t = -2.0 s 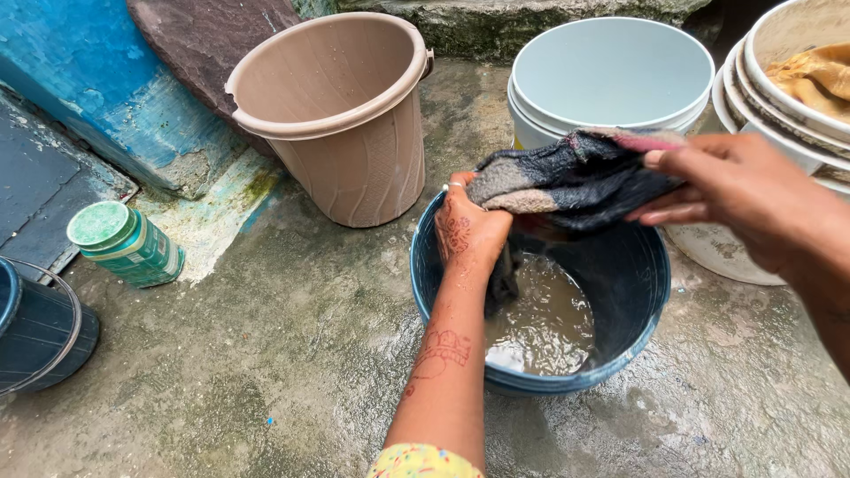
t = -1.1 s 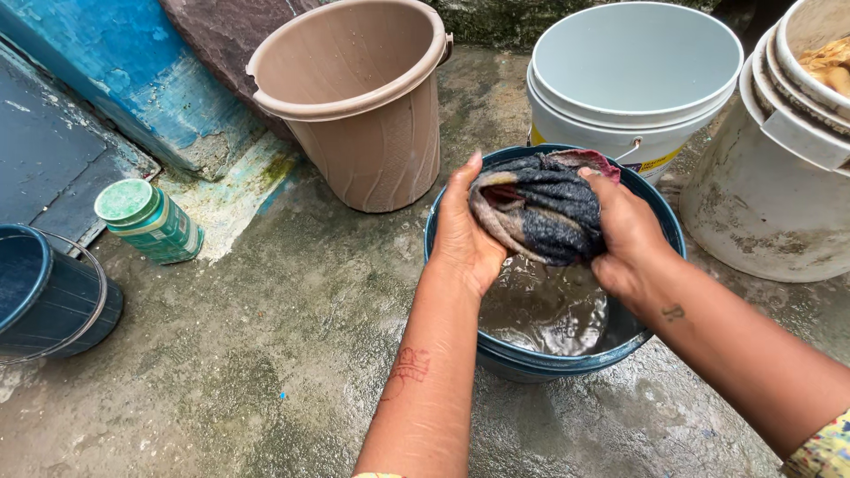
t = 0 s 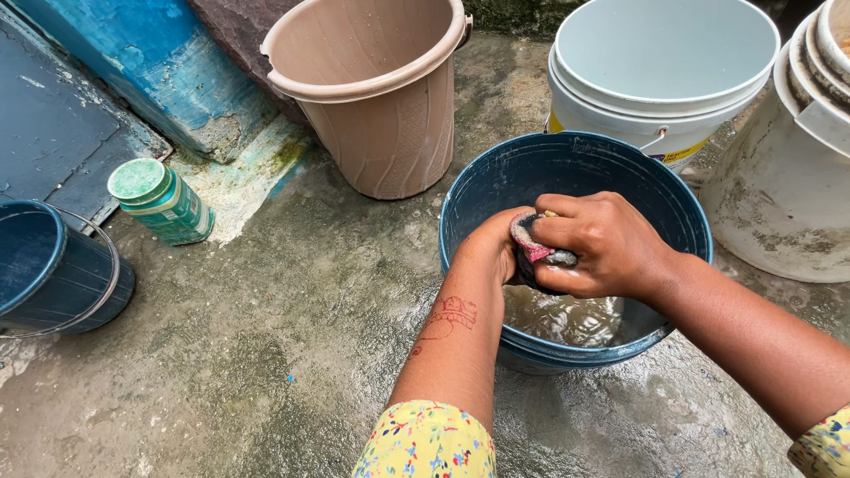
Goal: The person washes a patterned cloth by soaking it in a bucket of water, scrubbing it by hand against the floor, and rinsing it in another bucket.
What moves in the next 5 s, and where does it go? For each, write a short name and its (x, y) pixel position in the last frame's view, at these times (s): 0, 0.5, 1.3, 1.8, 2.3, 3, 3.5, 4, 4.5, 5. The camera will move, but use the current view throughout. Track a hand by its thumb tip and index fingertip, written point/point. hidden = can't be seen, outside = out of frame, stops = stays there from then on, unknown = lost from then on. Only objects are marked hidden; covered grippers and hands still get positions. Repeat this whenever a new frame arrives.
navy star-patterned cloth: (538, 250) (537, 178) (182, 372) (143, 461) (208, 468) (247, 450) (253, 448) outside stops
left hand: (537, 211)/(542, 217) (522, 132)/(462, 118) (111, 399)/(58, 393) outside outside (248, 463)/(198, 449) outside outside outside outside/(189, 477)
right hand: (543, 267)/(549, 241) (559, 143)/(524, 157) (215, 331)/(232, 335) (236, 462)/(239, 426) outside/(254, 437) (282, 477)/(263, 435) (289, 473)/(268, 430) outside/(254, 467) outside/(240, 459) outside/(236, 460)

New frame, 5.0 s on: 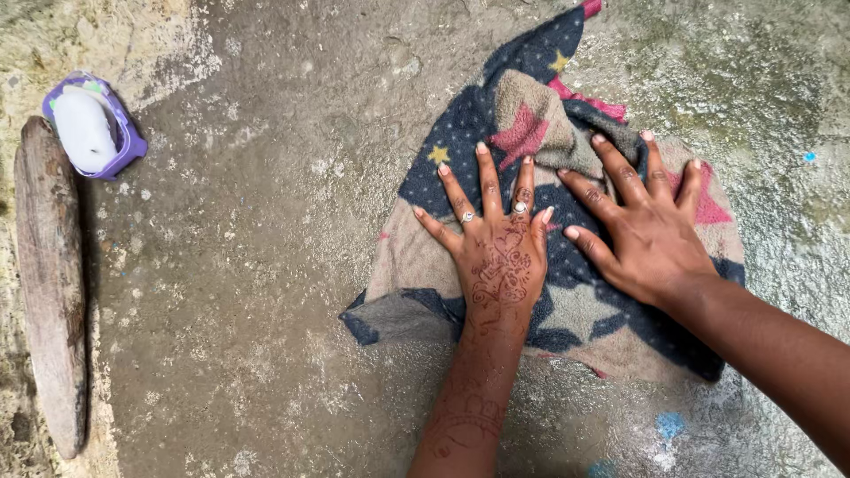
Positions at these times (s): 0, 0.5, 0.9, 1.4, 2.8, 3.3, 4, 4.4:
navy star-patterned cloth: (551, 219) (560, 192) (560, 226) (527, 278) (555, 169) (587, 206) (556, 241) (536, 231)
left hand: (547, 210)/(524, 155) (547, 160)/(525, 105) (550, 218)/(521, 161) (517, 301)/(482, 246) (562, 158)/(530, 116) (618, 218)/(592, 163) (563, 251)/(527, 187) (538, 236)/(502, 175)
right hand: (567, 230)/(565, 173) (576, 173)/(572, 121) (569, 248)/(577, 186) (538, 324)/(535, 265) (610, 166)/(589, 122) (645, 245)/(645, 196) (580, 272)/(576, 224) (547, 255)/(554, 198)

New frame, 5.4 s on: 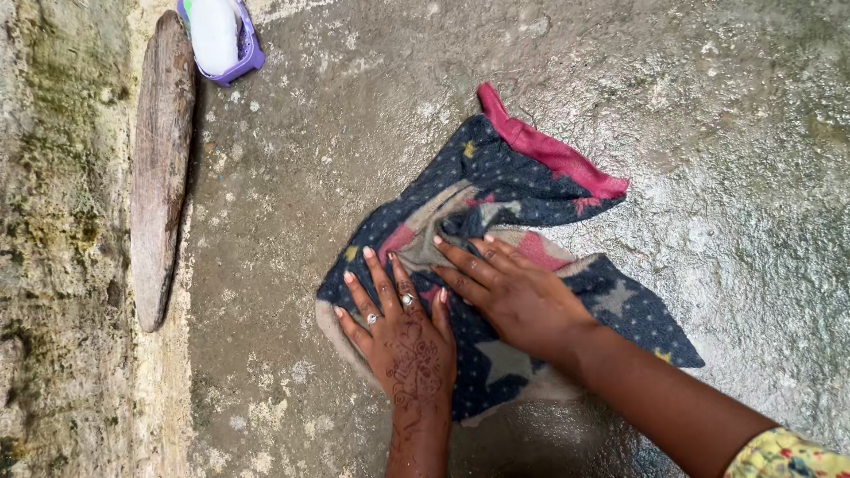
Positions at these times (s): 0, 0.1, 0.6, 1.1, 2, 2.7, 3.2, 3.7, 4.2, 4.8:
navy star-patterned cloth: (485, 259) (481, 254) (524, 206) (603, 204) (590, 163) (571, 214) (541, 199) (535, 182) (453, 287) (435, 169)
left hand: (440, 293)/(391, 259) (438, 273)/(386, 240) (513, 165)/(467, 120) (625, 194)/(595, 126) (571, 152)/(556, 93) (536, 248)/(516, 190) (522, 217)/(491, 162) (490, 197)/(487, 135) (421, 323)/(382, 279) (416, 180)/(378, 131)
right hand: (479, 300)/(436, 263) (480, 276)/(437, 245) (542, 182)/(522, 144) (642, 211)/(643, 164) (599, 199)/(598, 153) (584, 289)/(576, 234) (565, 261)/(541, 201) (548, 242)/(535, 191) (488, 354)/(443, 310) (448, 232)/(436, 168)

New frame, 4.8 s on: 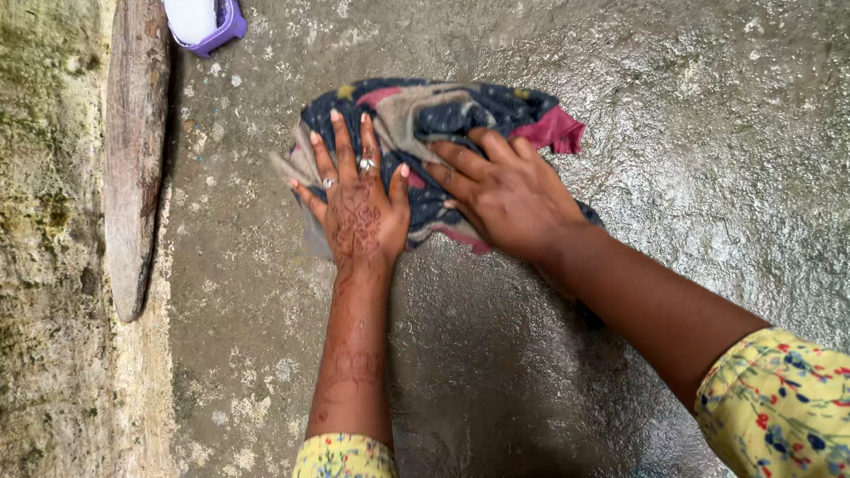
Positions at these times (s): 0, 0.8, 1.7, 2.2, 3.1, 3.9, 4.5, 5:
navy star-patterned cloth: (425, 159) (621, 27) (693, 219) (675, 206) (775, 80) (726, 229) (783, 104) (816, 144)
left hand: (406, 172)/(365, 119) (598, 14)/outside (660, 242)/(649, 172) (649, 225)/(634, 150) (745, 91)/(736, 13) (690, 251)/(694, 175) (751, 102)/(766, 16) (801, 154)/(797, 64)
right hand: (438, 227)/(425, 158) (654, 64)/(649, 8) (718, 286)/(718, 231) (691, 267)/(681, 210) (811, 124)/(820, 71) (758, 294)/(759, 242) (810, 153)/(806, 100) outside

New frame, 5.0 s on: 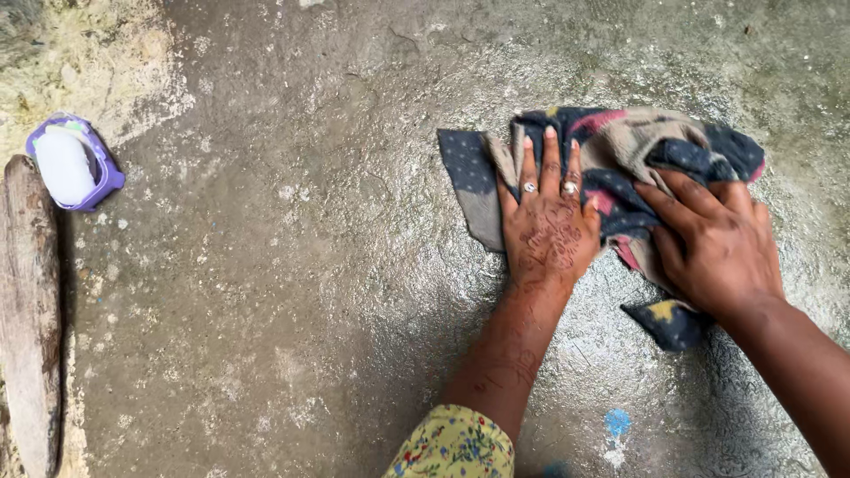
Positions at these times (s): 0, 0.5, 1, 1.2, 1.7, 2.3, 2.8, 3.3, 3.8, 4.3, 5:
navy star-patterned cloth: (604, 193) (635, 248) (638, 203) (635, 162) (626, 118) (635, 118) (644, 111) (736, 164) (832, 107) (826, 10) outside
left hand: (595, 202)/(570, 138) (628, 278)/(605, 210) (627, 209)/(612, 143) (625, 171)/(609, 105) (608, 126)/(594, 60) (615, 128)/(607, 60) (614, 119)/(611, 45) (727, 176)/(696, 105) (828, 112)/(811, 39) (811, 25)/outside (849, 145)/(823, 69)
right hand: (654, 228)/(645, 188) (679, 297)/(673, 250) (677, 237)/(667, 193) (676, 192)/(669, 157) (652, 149)/(646, 102) (663, 155)/(653, 107) (680, 148)/(670, 102) (798, 207)/(784, 159) outside outside outside

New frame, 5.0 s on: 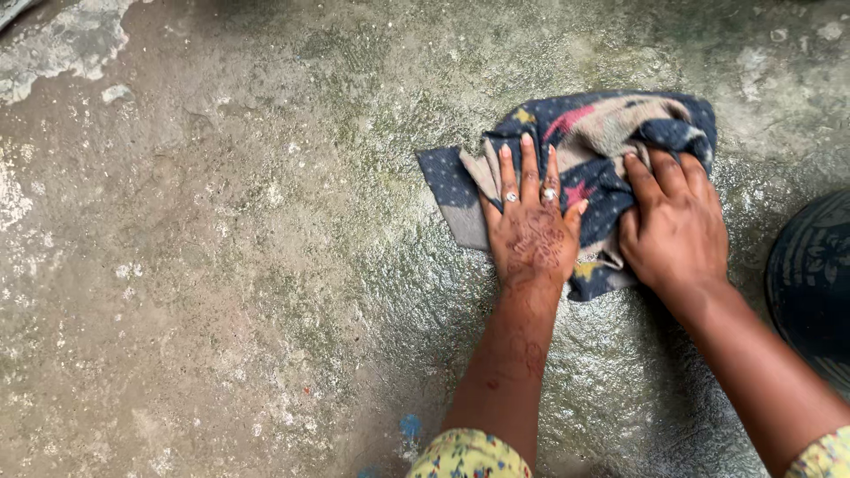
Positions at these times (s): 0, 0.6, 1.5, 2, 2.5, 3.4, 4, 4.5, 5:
navy star-patterned cloth: (584, 179) (621, 162) (669, 169) (697, 147) (685, 91) (701, 196) (686, 142) (683, 183) (666, 188)
left hand: (584, 206)/(545, 146) (620, 186)/(595, 126) (667, 196)/(641, 140) (696, 180)/(690, 123) (678, 117)/(666, 62) (686, 241)/(673, 179) (672, 170)/(666, 123) (662, 220)/(654, 167) (654, 221)/(638, 166)
right hand: (629, 207)/(634, 155) (660, 178)/(669, 130) (713, 201)/(731, 157) (734, 157)/(758, 125) (724, 93)/(733, 53) (739, 229)/(755, 185) (728, 158)/(736, 122) (723, 220)/(727, 174) (700, 204)/(708, 168)

